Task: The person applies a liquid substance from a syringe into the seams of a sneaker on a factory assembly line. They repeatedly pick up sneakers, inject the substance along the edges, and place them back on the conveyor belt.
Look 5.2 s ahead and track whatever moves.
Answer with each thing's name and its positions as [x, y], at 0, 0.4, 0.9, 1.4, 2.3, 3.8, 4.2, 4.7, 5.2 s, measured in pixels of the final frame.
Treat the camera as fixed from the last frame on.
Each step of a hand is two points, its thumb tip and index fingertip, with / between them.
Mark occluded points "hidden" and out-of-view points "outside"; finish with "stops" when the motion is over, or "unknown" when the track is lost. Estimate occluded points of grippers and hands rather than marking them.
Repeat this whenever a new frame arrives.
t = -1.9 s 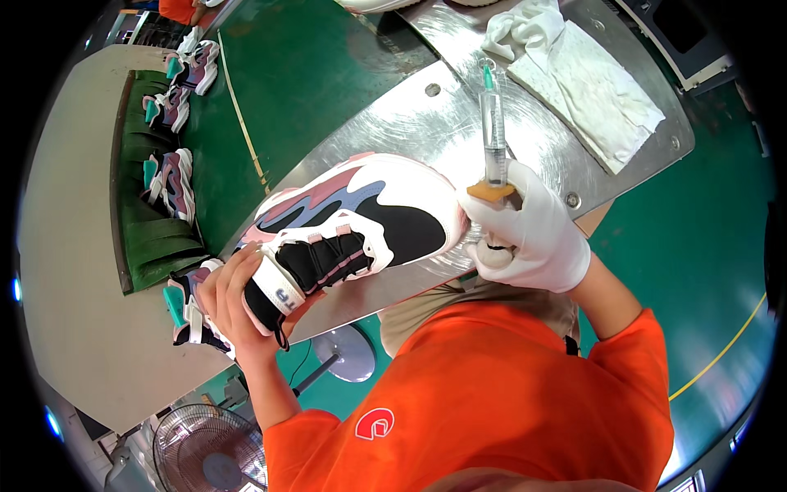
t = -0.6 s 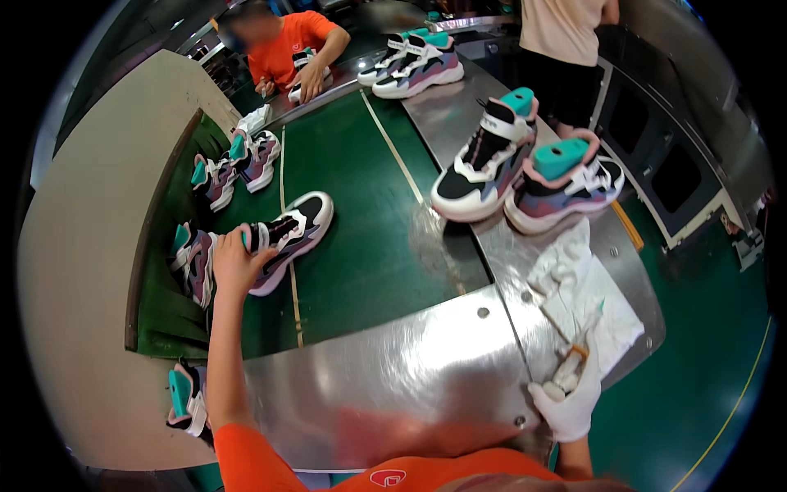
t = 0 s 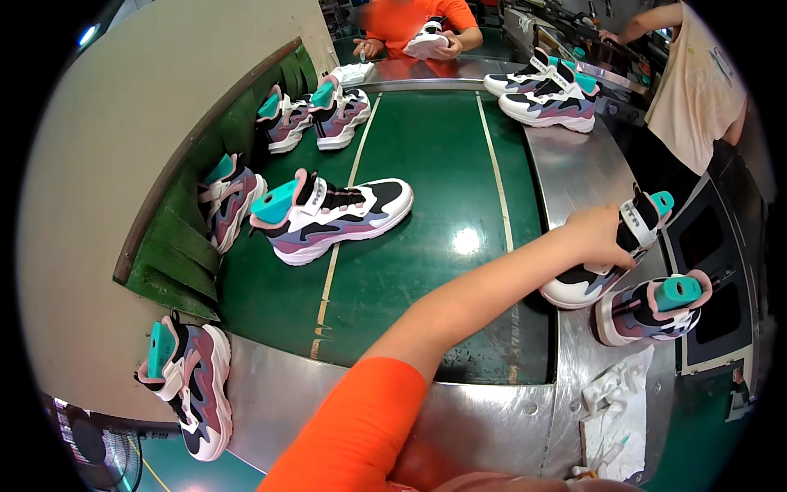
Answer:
white, black and purple sneaker: [605, 256] [502, 301] [344, 400] [331, 355] [350, 388] [385, 486] [381, 484] stops
clear syringe with green tip: [609, 455] [591, 458] [606, 465] [645, 401] [591, 464] outside outside [446, 490] [451, 489]
left hand: [629, 271]/[613, 220] [533, 321]/[515, 255] outside/[348, 461] [606, 367]/[613, 362] [303, 408]/[358, 409] outside stops
right hand: outside/[585, 467] [536, 480]/[589, 454] outside/[601, 458] [681, 403]/[651, 387] outside/[587, 459] outside outside outside outside

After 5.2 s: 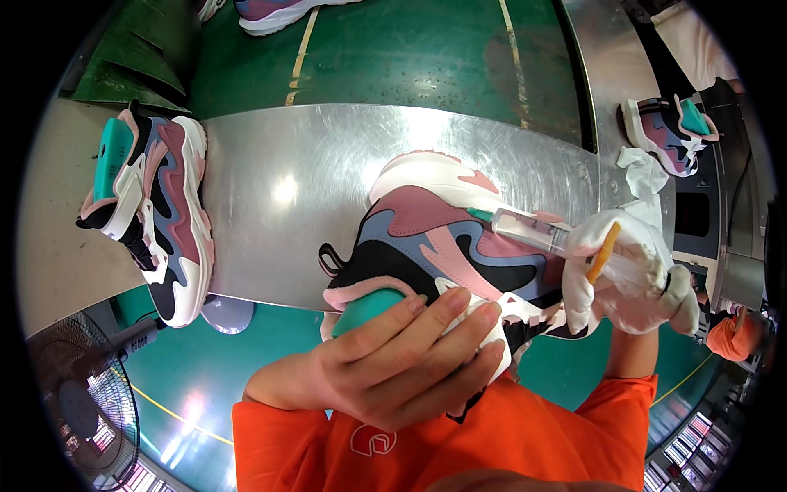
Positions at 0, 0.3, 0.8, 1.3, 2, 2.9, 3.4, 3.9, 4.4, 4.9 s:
white, black and purple sneaker: [440, 252] [442, 253] [450, 257] [459, 260] [464, 266] [455, 260] [446, 262] [451, 256] [472, 256] [493, 237]
clear syringe with green tip: [551, 235] [556, 236] [572, 243] [599, 257] [617, 276] [628, 306] [626, 312] [636, 328] [631, 340] [592, 314]
left hand: [472, 355]/[489, 348] [468, 352]/[483, 348] [460, 347]/[480, 346] [450, 348]/[474, 342] [441, 334]/[466, 338] [446, 337]/[460, 319] [462, 360]/[472, 344] [461, 356]/[482, 347] [476, 355]/[508, 332] [514, 319]/[547, 254]
right hand: [679, 327]/[584, 252] [684, 327]/[589, 250] [684, 334]/[603, 247] [705, 334]/[628, 249] [699, 329]/[652, 271] [687, 363]/[622, 303] [664, 368]/[620, 311] [669, 384]/[614, 315] [637, 403]/[617, 336] [556, 410]/[587, 359]

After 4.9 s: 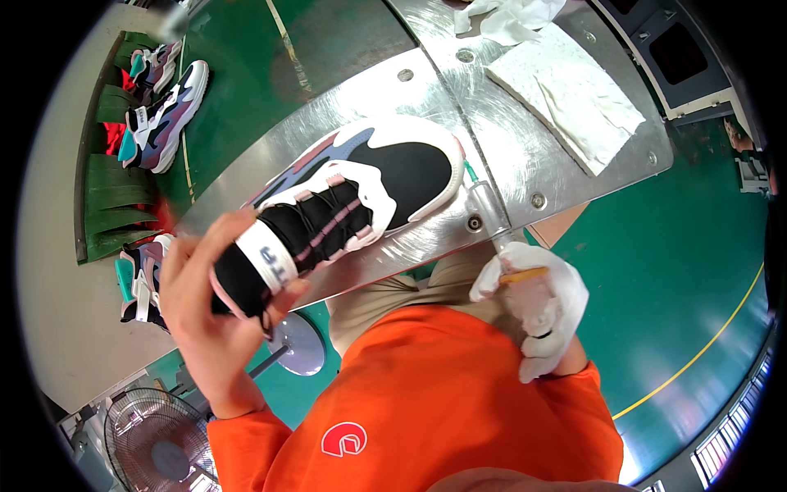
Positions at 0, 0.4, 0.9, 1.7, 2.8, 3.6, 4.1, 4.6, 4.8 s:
white, black and purple sneaker: [338, 207] [335, 185] [335, 181] [347, 227] [304, 198] [236, 270] [229, 248] [234, 214] [261, 204]
clear syringe with green tip: [498, 228] [476, 225] [473, 227] [546, 146] [556, 115] [249, 87] [226, 63] [305, 67] [288, 89]
left hand: [301, 280]/[246, 223] [276, 243]/[240, 181] [274, 235]/[247, 171] [336, 317]/[281, 286] [414, 184]/[429, 133] [180, 228]/[169, 109] [172, 194]/[178, 90] [153, 169]/[167, 109] [157, 166]/[182, 115]
right hand: [499, 373]/[510, 293] [467, 352]/[472, 267] [458, 346]/[473, 302] [487, 289]/[549, 178] [501, 169]/[549, 103] unknown

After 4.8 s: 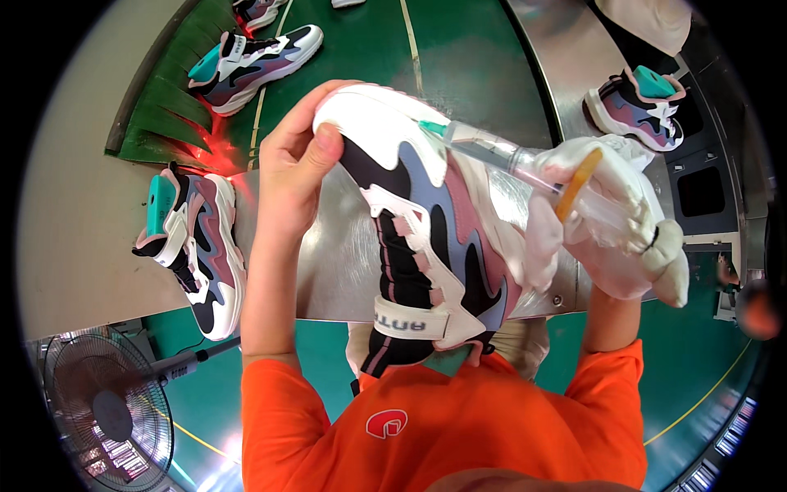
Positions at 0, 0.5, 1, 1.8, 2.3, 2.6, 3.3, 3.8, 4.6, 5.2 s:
white, black and purple sneaker: [428, 228] [434, 247] [454, 264] [457, 265] [403, 268] [378, 268] [368, 226] [374, 228] [408, 254] [431, 259]
clear syringe with green tip: [526, 165] [541, 212] [585, 251] [622, 290] [616, 296] [617, 301] [617, 286] [619, 284] [620, 289] [611, 293]
left hand: [337, 124]/[356, 84] [329, 135]/[351, 112] [334, 130]/[362, 114] [332, 128]/[356, 130] [299, 133]/[313, 161] [286, 136]/[299, 158] [304, 137]/[308, 150] [285, 196]/[292, 194] [332, 307]/[338, 296] [362, 336]/[372, 328]
right hand: [660, 228]/[567, 159] [649, 239]/[565, 213] [688, 270]/[622, 241] [691, 321]/[642, 286] [669, 331]/[631, 294] [655, 342]/[616, 308] [659, 339]/[605, 290] [646, 314]/[609, 283] [646, 360]/[616, 292] [623, 341]/[599, 293]

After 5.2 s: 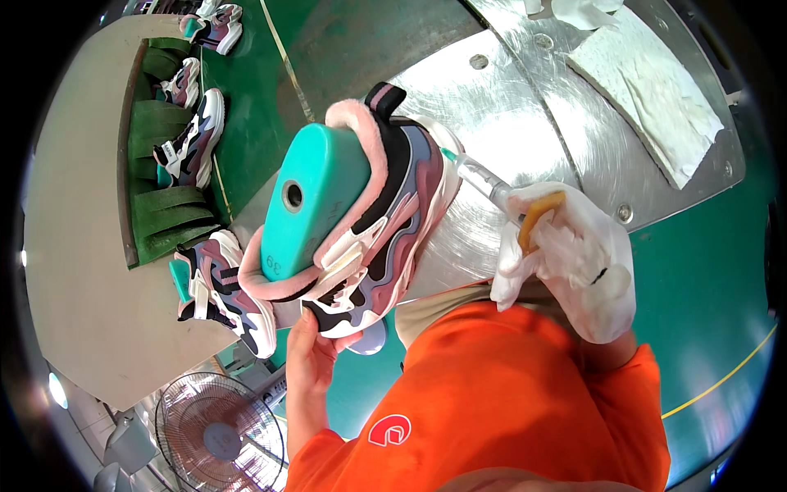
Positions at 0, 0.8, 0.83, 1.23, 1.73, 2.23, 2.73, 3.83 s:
white, black and purple sneaker: [359, 219] [396, 239] [398, 240] [401, 236] [367, 230] [351, 232] [354, 228] [357, 222]
clear syringe with green tip: [507, 197] [494, 239] [495, 243] [521, 238] [467, 153] [406, 157] [477, 19] [492, 151]
left hand: [302, 310]/[333, 296] [410, 363]/[427, 335] [412, 362]/[429, 335] [405, 355]/[426, 330] [347, 348]/[393, 330] [333, 341]/[379, 334] [329, 334]/[375, 326] [325, 317]/[358, 309]
right hand: [546, 275]/[499, 200] [540, 352]/[494, 240] [541, 357]/[495, 242] [561, 357]/[529, 225] [448, 293]/[459, 179] [451, 277]/[400, 198] [437, 142]/[435, 57] [485, 240]/[440, 202]

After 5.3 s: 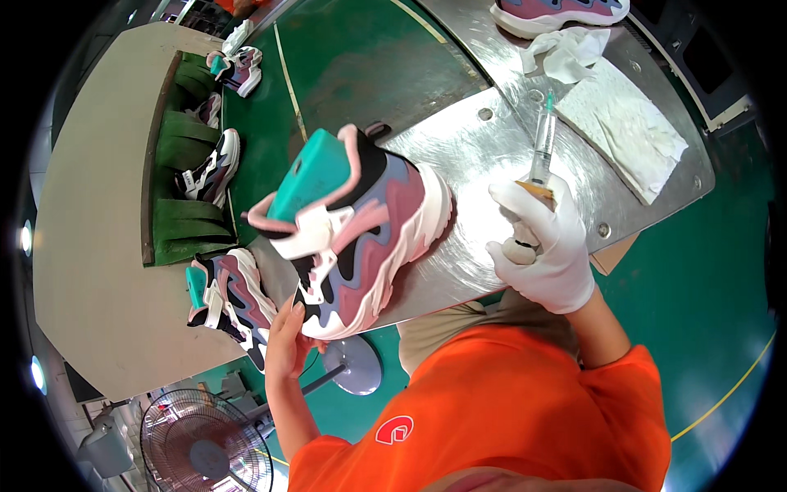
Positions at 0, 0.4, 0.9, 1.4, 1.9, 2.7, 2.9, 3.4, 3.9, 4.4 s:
white, black and purple sneaker: [359, 236] [372, 259] [359, 234] [364, 229] [367, 220] [261, 124] [266, 115] stops
white, black and purple sneaker: hidden hidden hidden hidden outside outside outside outside [317, 204] [354, 249]
clear syringe with green tip: [541, 160] [538, 175] [504, 173] [495, 168] [556, 145] [616, 154] [616, 157] [608, 155] [599, 140] [593, 149]
left hand: [295, 301]/[316, 295] [354, 302]/[297, 242] [329, 246]/[305, 198] [337, 235]/[314, 187] [343, 217]/[319, 167] [252, 113]/[228, 127] [268, 95]/[224, 102] outside [317, 201]/[276, 195] [351, 288]/[329, 250]
right hand: [507, 242]/[501, 191] [507, 253]/[496, 213] [483, 259]/[467, 214] [484, 249]/[462, 209] [510, 224]/[521, 173] [555, 208]/[606, 152] [555, 208]/[613, 156] [545, 209]/[589, 157] [542, 197]/[588, 139] [541, 198]/[577, 137]

